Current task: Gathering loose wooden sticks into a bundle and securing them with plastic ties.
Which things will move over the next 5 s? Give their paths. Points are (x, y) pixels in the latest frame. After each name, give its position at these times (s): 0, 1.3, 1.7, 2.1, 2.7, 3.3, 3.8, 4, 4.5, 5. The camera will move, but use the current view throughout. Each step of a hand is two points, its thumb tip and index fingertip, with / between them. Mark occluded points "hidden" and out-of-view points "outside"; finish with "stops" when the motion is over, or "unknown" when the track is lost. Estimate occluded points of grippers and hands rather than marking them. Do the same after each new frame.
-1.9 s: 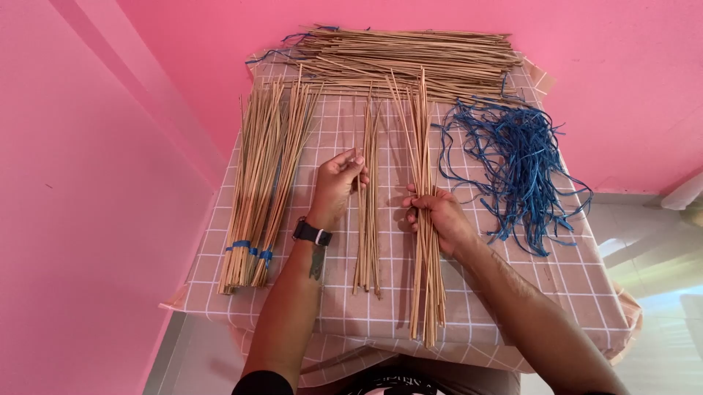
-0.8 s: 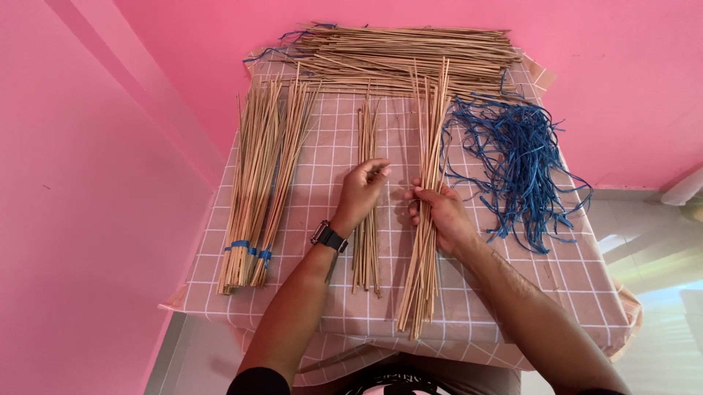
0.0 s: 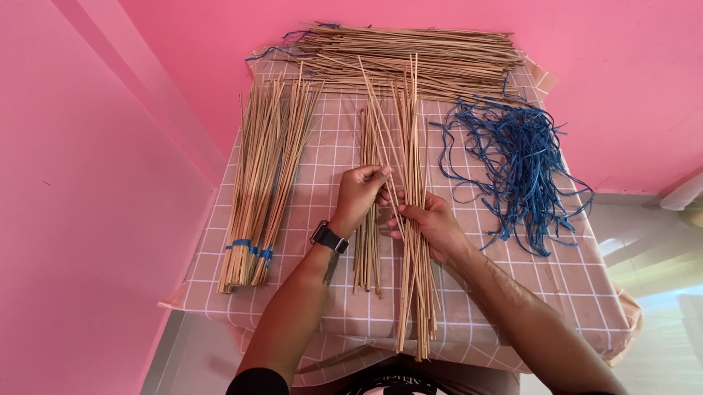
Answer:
single thin wooden stick: hidden (396, 193) (388, 185) (360, 157) (358, 193) hidden hidden hidden hidden hidden
single thin wooden stick: hidden hidden hidden hidden hidden hidden (398, 183) (390, 179) (358, 182) (359, 192)
left hand: (386, 167)/(391, 174) (367, 171)/(363, 174) (392, 173)/(390, 181) (365, 157)/(370, 157) (365, 175)/(359, 178) (378, 193)/(365, 184) (410, 183)/(407, 191) (403, 181)/(403, 186) (362, 164)/(366, 168) (370, 171)/(362, 168)
right hand: (397, 206)/(395, 197) (400, 203)/(398, 194) (395, 208)/(398, 199) (401, 205)/(401, 197) (403, 202)/(402, 194) (409, 198)/(408, 190) (403, 204)/(403, 198) (404, 202)/(403, 194) (409, 198)/(405, 188) (409, 198)/(405, 189)

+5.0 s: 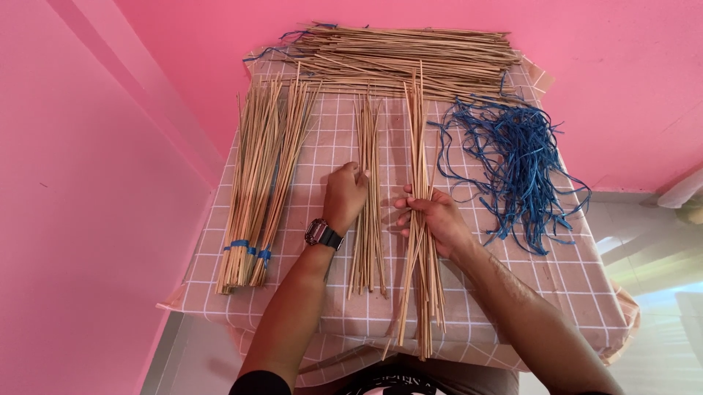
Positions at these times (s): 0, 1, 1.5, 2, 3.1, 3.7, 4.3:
single thin wooden stick: hidden (398, 204) (366, 188) (358, 192) hidden hidden hidden
single thin wooden stick: hidden hidden hidden hidden (363, 180) (356, 183) (353, 197)
left hand: (367, 171)/(360, 168) (403, 188)/(401, 182) (368, 163)/(368, 163) (357, 163)/(356, 155) (362, 157)/(367, 154) (358, 159)/(357, 155) (356, 167)/(355, 161)

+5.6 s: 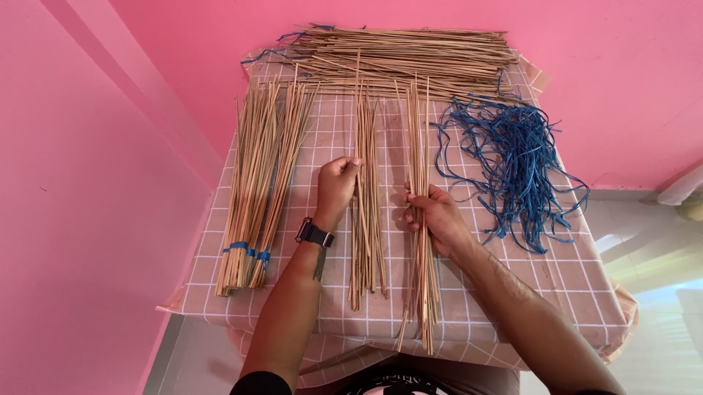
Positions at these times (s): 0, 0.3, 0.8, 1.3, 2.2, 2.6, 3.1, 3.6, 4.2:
single thin wooden stick: (357, 176) (359, 192) hidden hidden hidden hidden hidden hidden hidden
single thin wooden stick: hidden hidden hidden (400, 194) (356, 181) (342, 172) (348, 183) hidden hidden
left hand: (357, 159)/(364, 163) (360, 184)/(365, 190) (363, 179)/(358, 185) (407, 191)/(404, 190) (351, 157)/(353, 152) (343, 164)/(341, 153) (358, 169)/(349, 162) (384, 187)/(356, 172) (383, 192)/(362, 180)

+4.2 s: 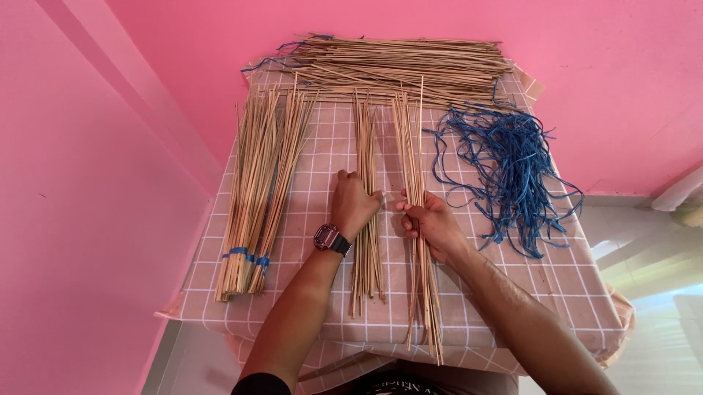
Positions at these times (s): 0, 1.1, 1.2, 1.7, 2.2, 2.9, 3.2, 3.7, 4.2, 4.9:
single thin wooden stick: hidden hidden hidden (378, 176) (347, 185) hidden hidden hidden hidden hidden
single thin wooden stick: hidden hidden hidden hidden hidden hidden hidden (392, 197) (378, 171) hidden
left hand: (381, 199)/(360, 187) (381, 185)/(367, 177) (394, 184)/(387, 182) (382, 174)/(385, 178) (341, 160)/(346, 158) (368, 178)/(355, 164) (385, 178)/(384, 171) (395, 185)/(394, 190) (388, 180)/(390, 176) (363, 184)/(354, 189)

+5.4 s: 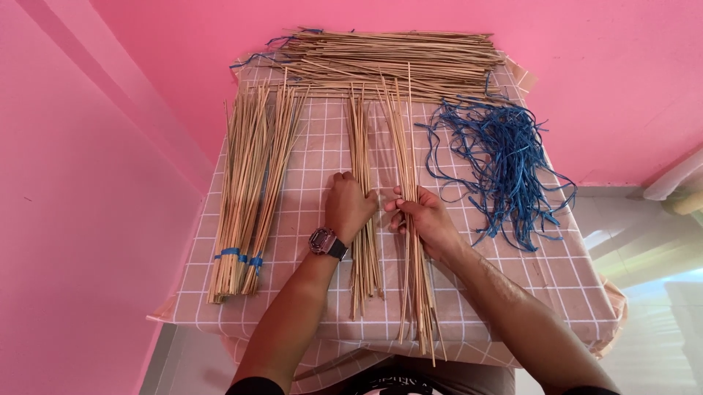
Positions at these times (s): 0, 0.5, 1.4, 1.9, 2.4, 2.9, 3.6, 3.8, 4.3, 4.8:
single thin wooden stick: hidden hidden (381, 182) (358, 176) (342, 187) hidden hidden hidden hidden hidden
single thin wooden stick: hidden hidden hidden hidden hidden hidden hidden (393, 189) (379, 187) (349, 180)
left hand: (374, 195)/(352, 185) (394, 181)/(395, 182) (381, 174)/(379, 174) (351, 162)/(354, 158) (352, 169)/(345, 157) (387, 196)/(354, 173) (373, 189)/(353, 179) (382, 176)/(382, 175) (381, 174)/(380, 172) (347, 164)/(346, 159)
right hand: (397, 201)/(394, 191) (395, 203)/(391, 195) (380, 207)/(384, 195) (399, 198)/(398, 190) (402, 199)/(398, 188) (400, 203)/(396, 187) (391, 210)/(394, 188) (388, 212)/(392, 188) (391, 205)/(391, 192) (399, 205)/(396, 190)

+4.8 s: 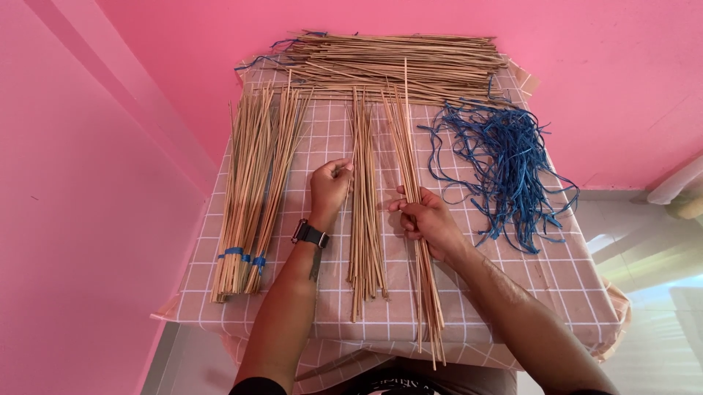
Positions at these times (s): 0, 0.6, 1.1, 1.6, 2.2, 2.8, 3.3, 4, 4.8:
single thin wooden stick: hidden hidden (397, 200) (384, 198) (354, 183) hidden hidden hidden hidden
single thin wooden stick: hidden hidden hidden hidden hidden hidden (392, 203) (356, 189) hidden
left hand: (349, 165)/(348, 160) (354, 176)/(352, 167) (400, 188)/(395, 188) (391, 185)/(380, 164) (357, 173)/(349, 166) (369, 183)/(359, 164) (400, 191)/(399, 191) (361, 172)/(353, 155) (365, 173)/(358, 159)

